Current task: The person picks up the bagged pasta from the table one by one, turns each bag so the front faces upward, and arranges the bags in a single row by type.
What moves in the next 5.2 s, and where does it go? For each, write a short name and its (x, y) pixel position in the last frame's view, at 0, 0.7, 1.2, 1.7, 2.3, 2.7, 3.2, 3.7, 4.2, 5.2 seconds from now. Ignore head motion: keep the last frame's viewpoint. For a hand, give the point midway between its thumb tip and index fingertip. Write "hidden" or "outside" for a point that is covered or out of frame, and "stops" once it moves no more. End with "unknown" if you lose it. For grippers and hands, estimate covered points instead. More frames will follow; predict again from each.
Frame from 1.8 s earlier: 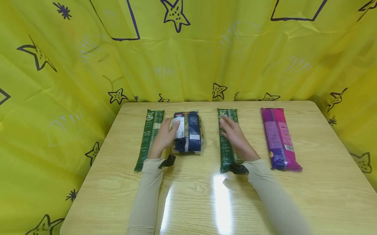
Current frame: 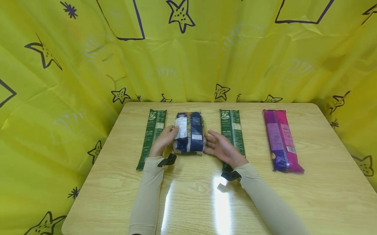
clear and navy Agnesi pasta bag: (189, 133) (192, 134) (193, 134) (196, 135) (198, 135) (198, 135) (200, 134) (203, 133) (206, 132) (210, 130)
left hand: (179, 125) (182, 126) (184, 127) (187, 126) (189, 127) (189, 126) (193, 127) (196, 127) (198, 127) (203, 127)
right hand: (212, 131) (210, 132) (211, 133) (212, 131) (214, 128) (215, 128) (218, 127) (219, 126) (222, 125) (228, 120)

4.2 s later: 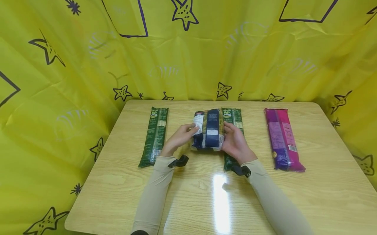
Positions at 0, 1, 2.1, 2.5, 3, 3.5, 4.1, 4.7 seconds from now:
clear and navy Agnesi pasta bag: (208, 130) (212, 128) (211, 127) (209, 127) (207, 126) (205, 126) (201, 126) (199, 125)
left hand: (200, 125) (205, 126) (203, 125) (201, 125) (200, 125) (198, 125) (195, 123) (192, 121)

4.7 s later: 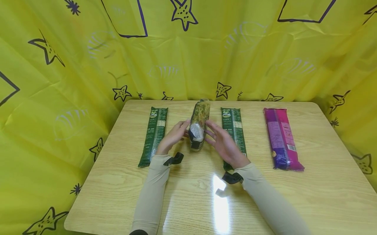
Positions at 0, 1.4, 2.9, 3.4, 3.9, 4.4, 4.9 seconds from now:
clear and navy Agnesi pasta bag: (199, 125) (196, 125) (190, 124) (188, 124) (184, 126) stops
left hand: (191, 121) (192, 119) (182, 119) (181, 121) (180, 123) (177, 122) (175, 122)
right hand: (213, 122) (208, 126) (214, 127) (209, 131) (206, 133) stops

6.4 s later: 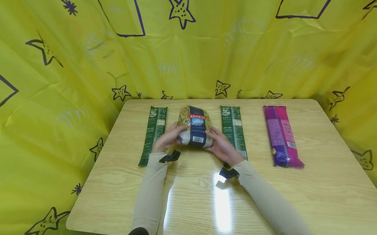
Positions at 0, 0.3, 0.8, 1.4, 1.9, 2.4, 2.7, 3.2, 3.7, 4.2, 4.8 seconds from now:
left hand: (190, 123) (190, 125) (194, 128) (194, 128) (192, 125) (191, 125) (190, 125) (189, 116) (215, 115) (228, 125) (231, 129)
right hand: (212, 129) (212, 130) (212, 131) (213, 129) (213, 127) (213, 126) (214, 125) (233, 113) (248, 110) (249, 117) (249, 120)

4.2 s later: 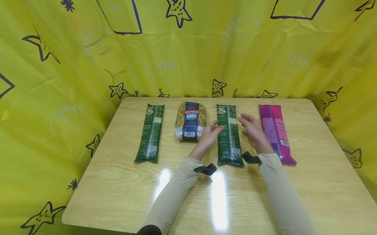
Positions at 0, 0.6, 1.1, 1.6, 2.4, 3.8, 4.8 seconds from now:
green spaghetti pack with red label: (229, 134) (229, 134) (229, 134) (228, 134) (229, 134) (238, 131) (235, 130)
left hand: (224, 123) (226, 127) (227, 128) (228, 128) (228, 129) (237, 132) (235, 132)
right hand: (243, 116) (244, 118) (244, 119) (242, 119) (240, 120) (253, 114) (248, 114)

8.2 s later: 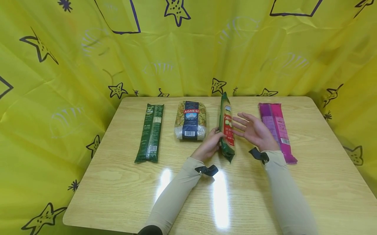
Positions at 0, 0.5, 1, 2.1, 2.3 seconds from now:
right hand: (243, 113) (243, 115) (243, 115) (234, 121) (234, 121)

